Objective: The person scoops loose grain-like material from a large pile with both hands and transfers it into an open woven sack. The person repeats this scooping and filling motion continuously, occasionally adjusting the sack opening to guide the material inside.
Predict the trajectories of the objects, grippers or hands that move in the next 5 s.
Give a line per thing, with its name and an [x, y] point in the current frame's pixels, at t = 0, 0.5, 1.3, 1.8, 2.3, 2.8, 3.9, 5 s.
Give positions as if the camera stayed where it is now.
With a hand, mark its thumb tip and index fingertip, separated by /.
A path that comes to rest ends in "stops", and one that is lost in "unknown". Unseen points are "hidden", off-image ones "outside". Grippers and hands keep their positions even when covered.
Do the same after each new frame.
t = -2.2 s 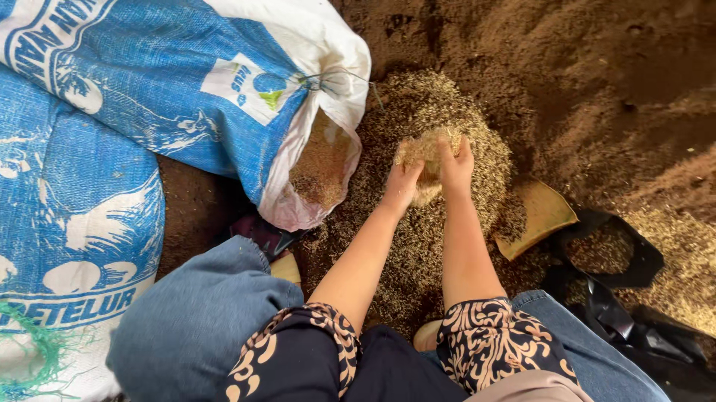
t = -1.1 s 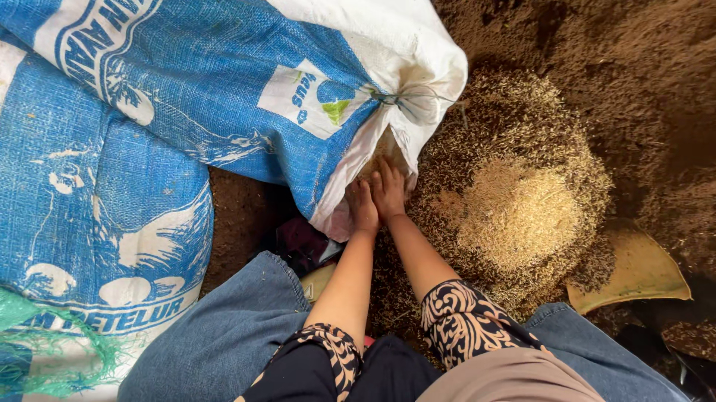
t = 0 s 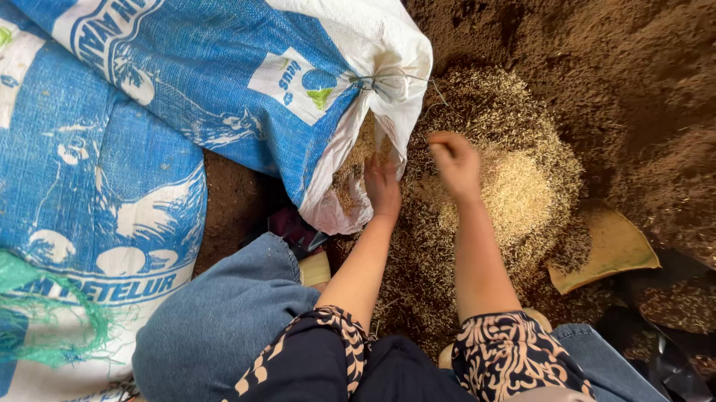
yellow broken plastic scoop: [609, 248] [609, 248] [609, 248] [609, 248] [609, 248] [609, 248] [666, 222] outside
pile of grain husks and soil: [494, 190] [494, 190] [494, 190] [482, 196] [471, 190] [474, 199] [501, 190] [504, 191]
left hand: [390, 163]/[376, 152] [346, 161]/[341, 155] [471, 187]/[461, 158] [407, 190]/[386, 173] [408, 187]/[389, 174] [421, 184]/[399, 177] [525, 209]/[501, 175] [518, 199]/[484, 170]
right hand: [436, 148]/[430, 141] [348, 140]/[349, 128] [482, 159]/[495, 160] [463, 211]/[478, 188] [507, 203]/[508, 194] [569, 231]/[571, 234] [659, 266]/[715, 237] outside

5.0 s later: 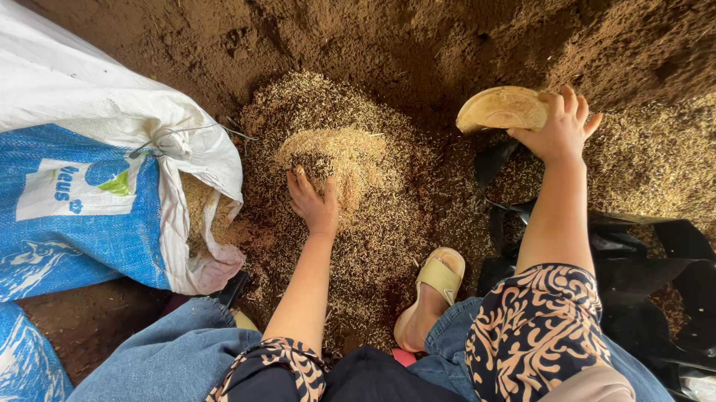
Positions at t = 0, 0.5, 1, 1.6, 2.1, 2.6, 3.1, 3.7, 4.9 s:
yellow broken plastic scoop: [503, 111] [499, 107] [485, 118] stops
pile of grain husks and soil: [336, 170] [331, 170] [321, 175] [314, 176] [312, 181] [311, 178] [302, 185] [298, 182] [308, 173]
left hand: [330, 176]/[295, 168] [320, 176]/[290, 170] [272, 204]/[254, 210] [280, 163]/[288, 188] [266, 210]/[247, 215] [291, 200]/[281, 208] [300, 204]/[283, 192] [295, 208]/[276, 202] [264, 218]/[251, 215]
right hand: [509, 135]/[544, 94] [509, 98]/[538, 76] [381, 157]/[403, 159] [355, 141]/[378, 141] [378, 163]/[394, 166] [366, 161]/[376, 163] [303, 185]/[316, 150] [314, 151]/[323, 138] [373, 195]/[396, 198]

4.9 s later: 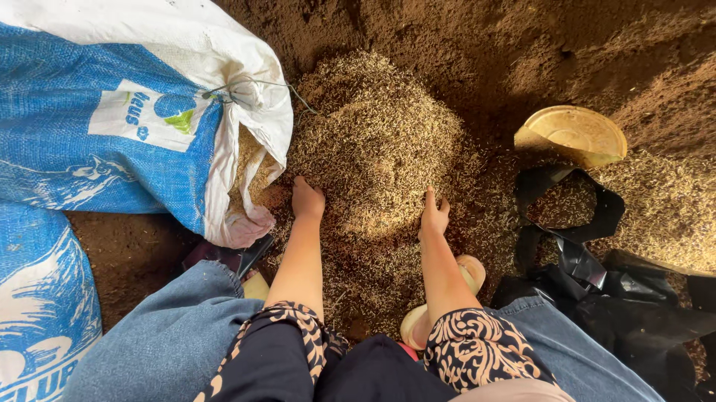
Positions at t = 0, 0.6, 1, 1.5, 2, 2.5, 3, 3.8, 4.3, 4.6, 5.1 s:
pile of grain husks and soil: [375, 151] [378, 152] [374, 155] [377, 156] [376, 157] [377, 150] [388, 156] [380, 149] [389, 152] [381, 145] [380, 145]
left hand: [317, 184]/[304, 179] [364, 140]/[367, 154] [373, 142]/[386, 167] [377, 149]/[380, 161] [320, 191]/[300, 194] [350, 185]/[330, 206] [353, 158]/[337, 153] [356, 174]/[333, 181] [339, 175]/[327, 180] [335, 196]/[305, 195] [348, 185]/[330, 197]
right hand: [429, 189]/[446, 198] [376, 163]/[380, 140] [380, 157]/[378, 150] [403, 154]/[402, 150] [431, 190]/[440, 201] [417, 193]/[420, 201] [451, 151]/[456, 151] [426, 177]/[427, 183] [451, 168]/[456, 177] [429, 196]/[447, 210] [432, 182]/[430, 192]

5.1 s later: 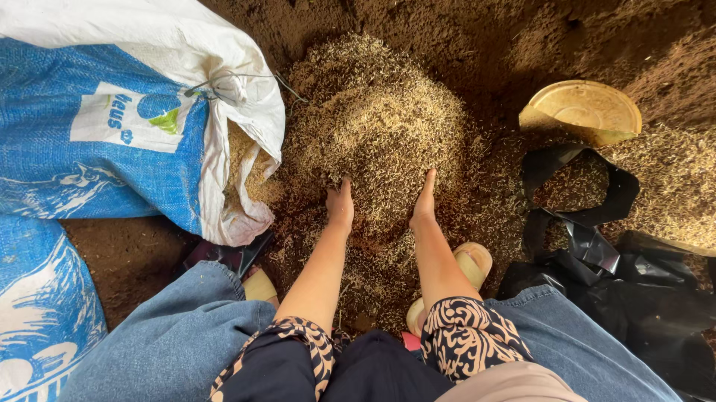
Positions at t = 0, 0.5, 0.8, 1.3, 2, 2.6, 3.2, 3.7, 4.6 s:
left hand: [347, 177]/[330, 190] [359, 162]/[353, 170] [375, 150]/[370, 150] [351, 206]/[321, 215] [381, 145]/[358, 147] [356, 119]/[337, 109] [327, 160]/[298, 157] [334, 155]/[322, 166] [358, 130]/[356, 127]
right hand: [434, 170]/[432, 181] [439, 149]/[435, 155] [429, 131]/[456, 132] [421, 205]/[433, 218] [435, 141]/[438, 138] [371, 102]/[376, 86] [466, 143]/[468, 141] [436, 143]/[437, 151] [402, 112]/[432, 111]

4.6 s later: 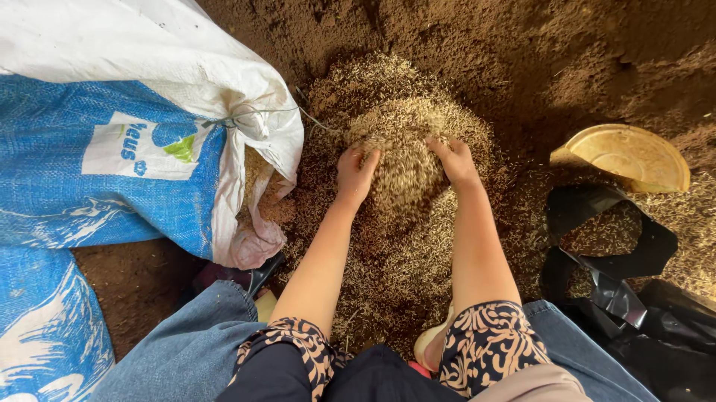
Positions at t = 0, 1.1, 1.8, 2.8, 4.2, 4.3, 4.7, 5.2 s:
left hand: [377, 153]/[374, 147] [366, 145]/[350, 126] [371, 122]/[360, 104] [382, 221]/[370, 189] [398, 240]/[391, 206] [392, 235]/[388, 201] [365, 158]/[337, 140] [395, 151]/[389, 131]
right hand: [425, 139]/[454, 137] [420, 145]/[430, 128] [396, 110]/[397, 97] [400, 231]/[407, 208] [403, 220]/[411, 201] [409, 212]/[410, 188] [443, 156]/[454, 140] [445, 126]/[452, 119]

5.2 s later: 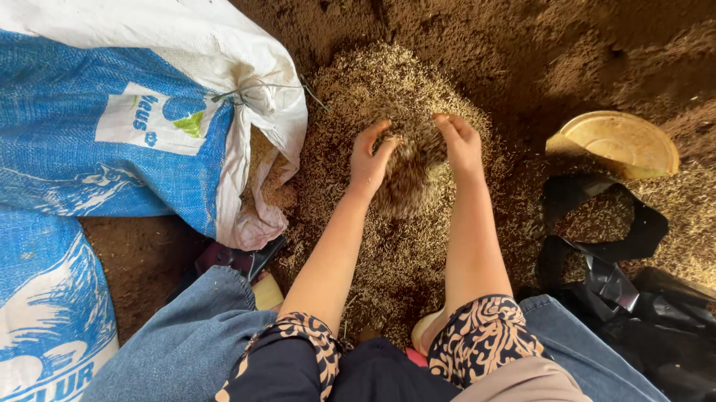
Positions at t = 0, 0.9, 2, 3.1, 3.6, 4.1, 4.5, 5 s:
folded black plastic bag: [239, 258] [239, 258] [239, 258] [209, 289] [287, 257] [317, 265] [330, 247] [340, 206]
left hand: [392, 144]/[386, 127] [403, 175]/[393, 167] [376, 213]/[363, 185] [240, 252]/[242, 244] [296, 226]/[285, 223] [318, 220]/[321, 216] [312, 217]/[309, 210] [281, 232]/[283, 213]
right hand: [439, 120]/[446, 116] [437, 145]/[429, 143] [419, 187]/[441, 169] [287, 246]/[288, 239] [304, 228]/[284, 225] [328, 229]/[316, 228] [357, 207]/[345, 203] [385, 188]/[370, 186]

